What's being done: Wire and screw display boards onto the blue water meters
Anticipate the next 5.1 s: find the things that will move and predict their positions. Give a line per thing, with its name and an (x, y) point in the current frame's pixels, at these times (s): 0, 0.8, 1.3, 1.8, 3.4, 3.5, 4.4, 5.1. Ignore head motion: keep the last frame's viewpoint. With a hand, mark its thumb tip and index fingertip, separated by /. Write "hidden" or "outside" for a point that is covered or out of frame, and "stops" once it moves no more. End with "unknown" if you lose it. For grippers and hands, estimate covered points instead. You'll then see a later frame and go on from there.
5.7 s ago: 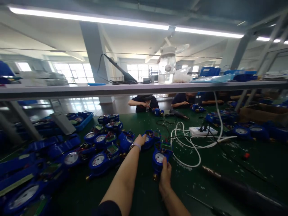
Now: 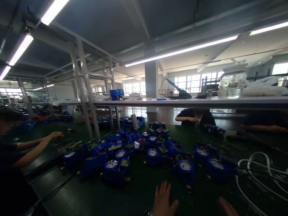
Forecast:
blue water meter with exposed wires: (185, 168) (185, 168) (185, 168) (186, 168) hidden hidden (177, 197) (179, 198)

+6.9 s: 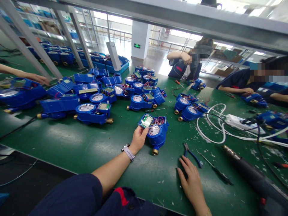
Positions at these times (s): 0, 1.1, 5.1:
blue water meter with exposed wires: (157, 132) (156, 132) (162, 142)
right hand: (178, 169)/(179, 159) (180, 170)/(179, 164) (167, 156)/(177, 146)

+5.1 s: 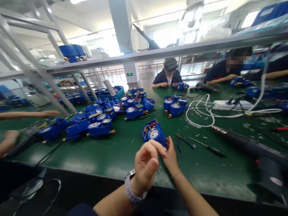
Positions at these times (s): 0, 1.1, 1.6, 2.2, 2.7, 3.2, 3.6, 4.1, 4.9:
blue water meter with exposed wires: (154, 134) (161, 134) stops
green display board: hidden (146, 135) (147, 140) stops
left hand: (152, 163)/(156, 164) (150, 136)/(146, 127) (149, 138)/(149, 134) (147, 138)/(152, 137) (146, 137)/(150, 139) (146, 136)/(148, 140) (147, 134)/(150, 139) (144, 132)/(152, 136) (142, 129)/(152, 136)
right hand: (161, 145)/(168, 136) (166, 133)/(167, 128) (169, 132)/(168, 129) (168, 133)/(167, 129) stops

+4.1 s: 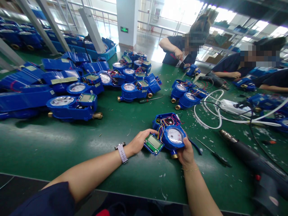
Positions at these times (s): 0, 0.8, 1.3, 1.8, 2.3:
left hand: (151, 130)/(158, 134) (150, 127)/(159, 134) (149, 128)/(159, 134) (149, 128)/(159, 134) (154, 139)/(159, 135)

